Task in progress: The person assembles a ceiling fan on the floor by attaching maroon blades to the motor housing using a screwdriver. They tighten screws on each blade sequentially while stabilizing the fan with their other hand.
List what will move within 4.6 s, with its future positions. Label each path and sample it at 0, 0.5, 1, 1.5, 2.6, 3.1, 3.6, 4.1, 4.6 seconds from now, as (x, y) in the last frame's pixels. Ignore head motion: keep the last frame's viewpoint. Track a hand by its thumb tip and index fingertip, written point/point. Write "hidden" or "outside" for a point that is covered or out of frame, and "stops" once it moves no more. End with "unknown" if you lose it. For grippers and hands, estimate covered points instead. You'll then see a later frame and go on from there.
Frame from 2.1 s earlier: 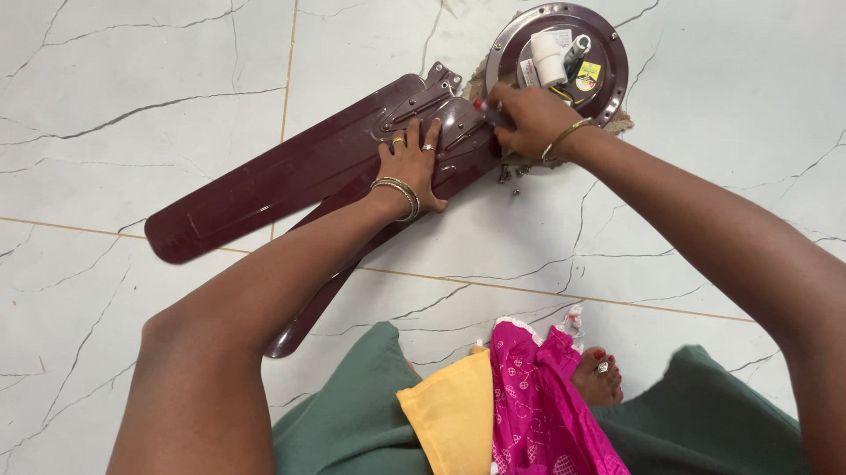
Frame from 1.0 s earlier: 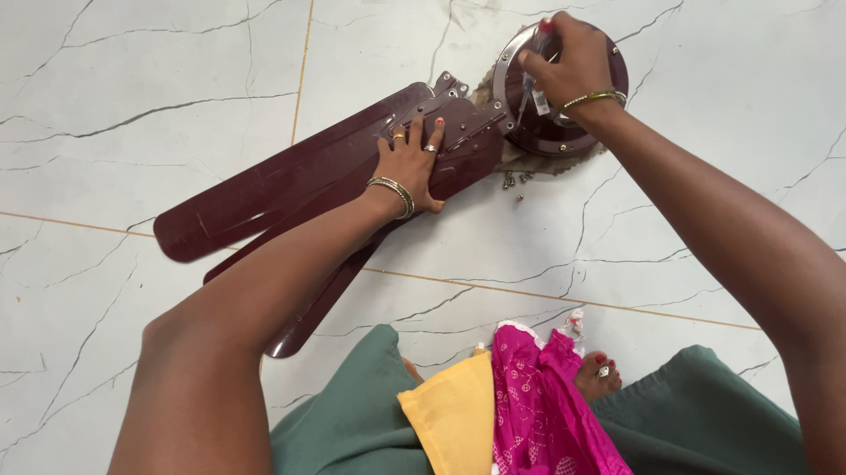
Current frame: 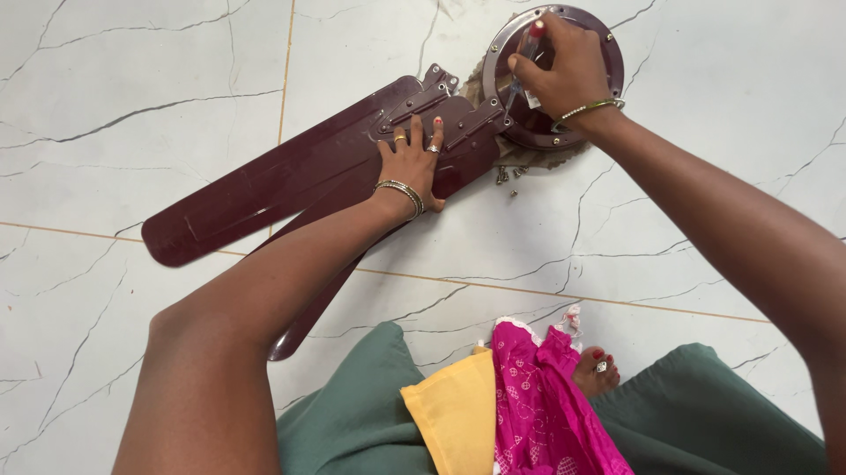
red-capped clear screwdriver: (525, 58) (511, 167) (503, 169) (500, 85) (479, 102) (478, 99) (483, 93) (501, 71) (504, 68)
right hand: (512, 58)/(532, 51) (518, 183)/(507, 169) (517, 172)/(503, 168) (507, 88)/(497, 81) (503, 106)/(496, 98) (503, 105)/(498, 101) (508, 99)/(496, 96) (507, 87)/(500, 74) (508, 82)/(501, 76)

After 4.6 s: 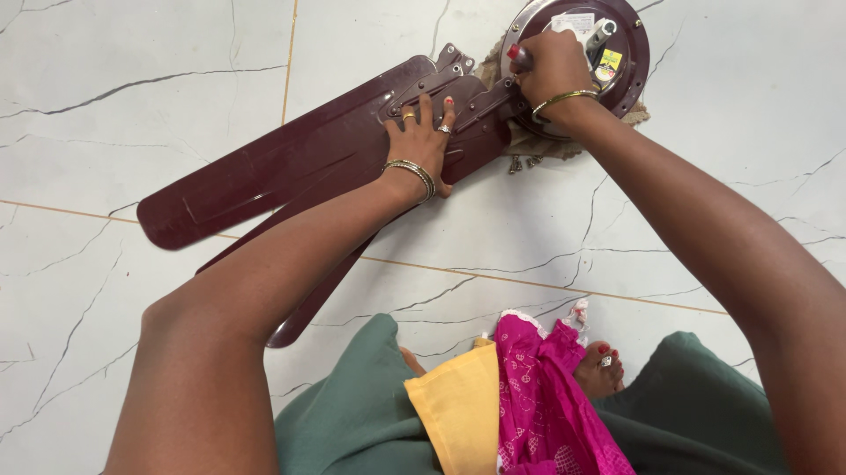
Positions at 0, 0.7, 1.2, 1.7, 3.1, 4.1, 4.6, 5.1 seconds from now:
red-capped clear screwdriver: (520, 57) (515, 63) (495, 83) hidden hidden hidden hidden (511, 63)
right hand: (523, 72)/(515, 66) (514, 82)/(512, 72) (519, 86)/(509, 82) (519, 6)/(527, 2) (540, 70)/(510, 66) (500, 65)/(530, 59) (505, 59)/(530, 42) (541, 61)/(521, 45)

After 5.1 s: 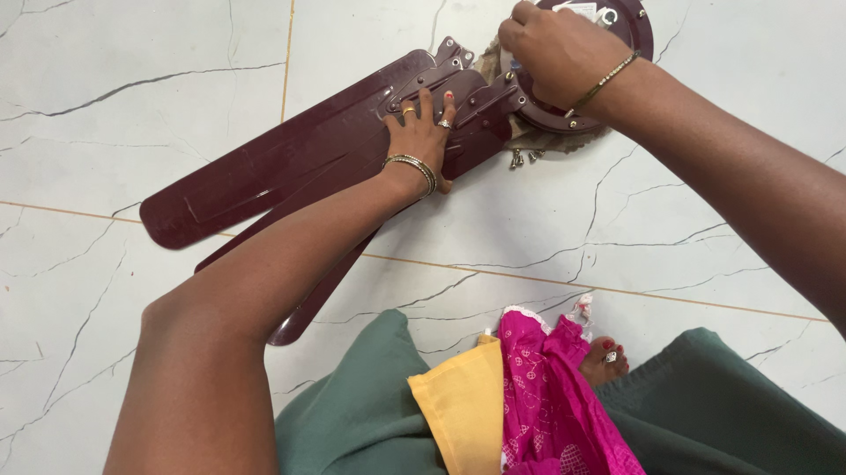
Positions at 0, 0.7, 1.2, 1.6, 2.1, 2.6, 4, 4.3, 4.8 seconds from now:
right hand: (538, 57)/(518, 41) (535, 59)/(510, 42) (545, 66)/(520, 61) (532, 61)/(500, 44) (504, 65)/(552, 53) (525, 57)/(522, 31) (525, 55)/(502, 53) (525, 61)/(533, 39) (508, 59)/(539, 41)

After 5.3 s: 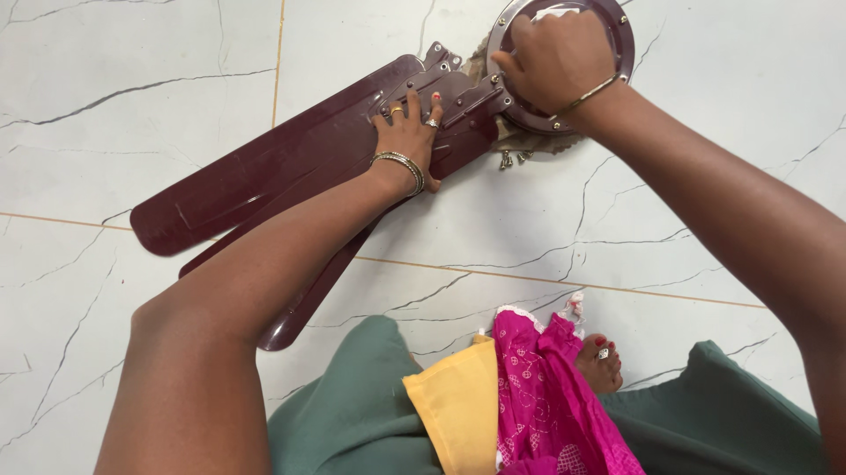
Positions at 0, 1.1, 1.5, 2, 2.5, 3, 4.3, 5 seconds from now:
red-capped clear screwdriver: hidden hidden (540, 20) (519, 128) (501, 183) (500, 185) (508, 104) (531, 22)
right hand: (496, 57)/(531, 49) (511, 46)/(528, 33) (521, 34)/(527, 24) (514, 142)/(514, 137) (511, 180)/(498, 174) (509, 180)/(494, 166) (514, 104)/(504, 97) (507, 33)/(527, 32)

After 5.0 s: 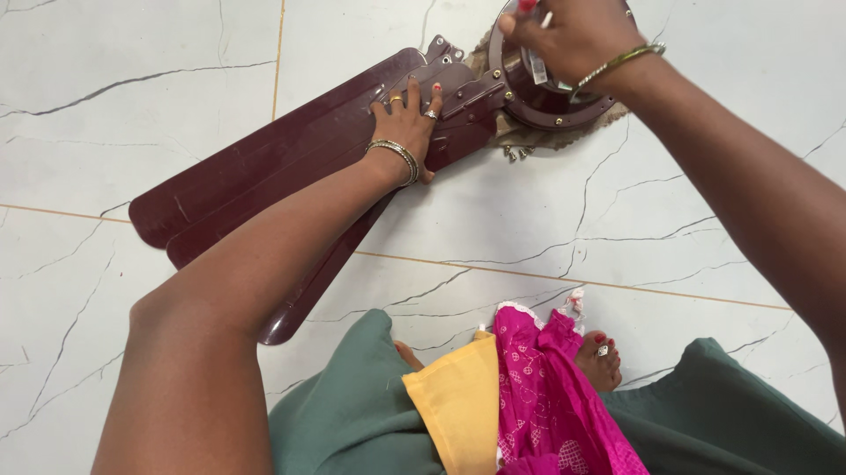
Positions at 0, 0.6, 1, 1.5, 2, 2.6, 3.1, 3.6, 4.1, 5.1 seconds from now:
red-capped clear screwdriver: (534, 12) (531, 45) (525, 61) (512, 65) (510, 71) (507, 69) (516, 62) (511, 71) (513, 70) (517, 67)
right hand: (509, 23)/(529, 22) (511, 64)/(521, 50) (521, 68)/(519, 55) (534, 68)/(516, 50) (522, 67)/(508, 61) (499, 53)/(513, 41) (527, 52)/(521, 43) (505, 54)/(539, 40) (504, 53)/(523, 48) (543, 61)/(518, 51)

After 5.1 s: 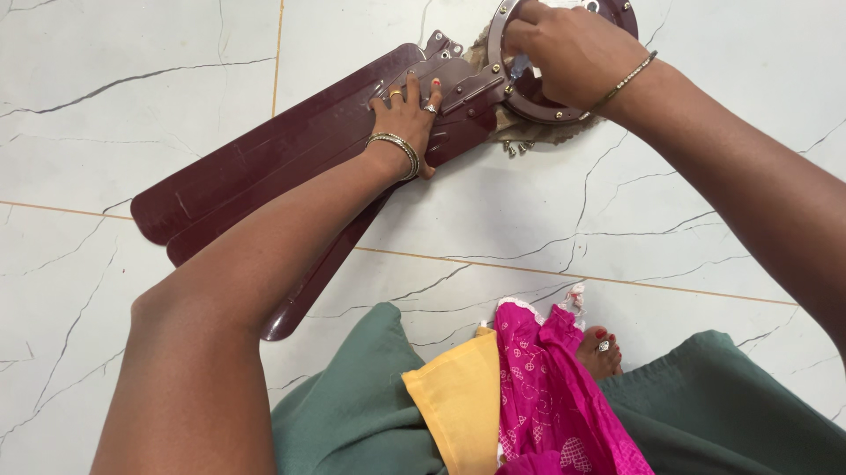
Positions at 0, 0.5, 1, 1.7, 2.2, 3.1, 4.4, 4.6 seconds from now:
red-capped clear screwdriver: (520, 66) (513, 74) (514, 74) (543, 35) (553, 46) (553, 47) (618, 91) (626, 109)
maroon fan blade: (328, 153) (328, 153) (326, 153) (296, 121) (274, 61) (367, 9) stops
maroon fan blade: (270, 140) (270, 140) (270, 140) (270, 140) (270, 140) (249, 152) (322, 155) (317, 159)
left hand: (427, 181)/(433, 82) (426, 181)/(434, 82) (427, 181)/(434, 82) (403, 150)/(434, 49) (378, 113)/(428, 11) (387, 69)/(373, 28) (365, 123)/(329, 111) (353, 116)/(325, 121)
right hand: (546, 60)/(520, 51) (522, 63)/(541, 50) (518, 61)/(523, 51) (556, 23)/(564, 15) (562, 38)/(569, 28) (573, 31)/(576, 25) (601, 74)/(602, 85) (578, 56)/(612, 60)

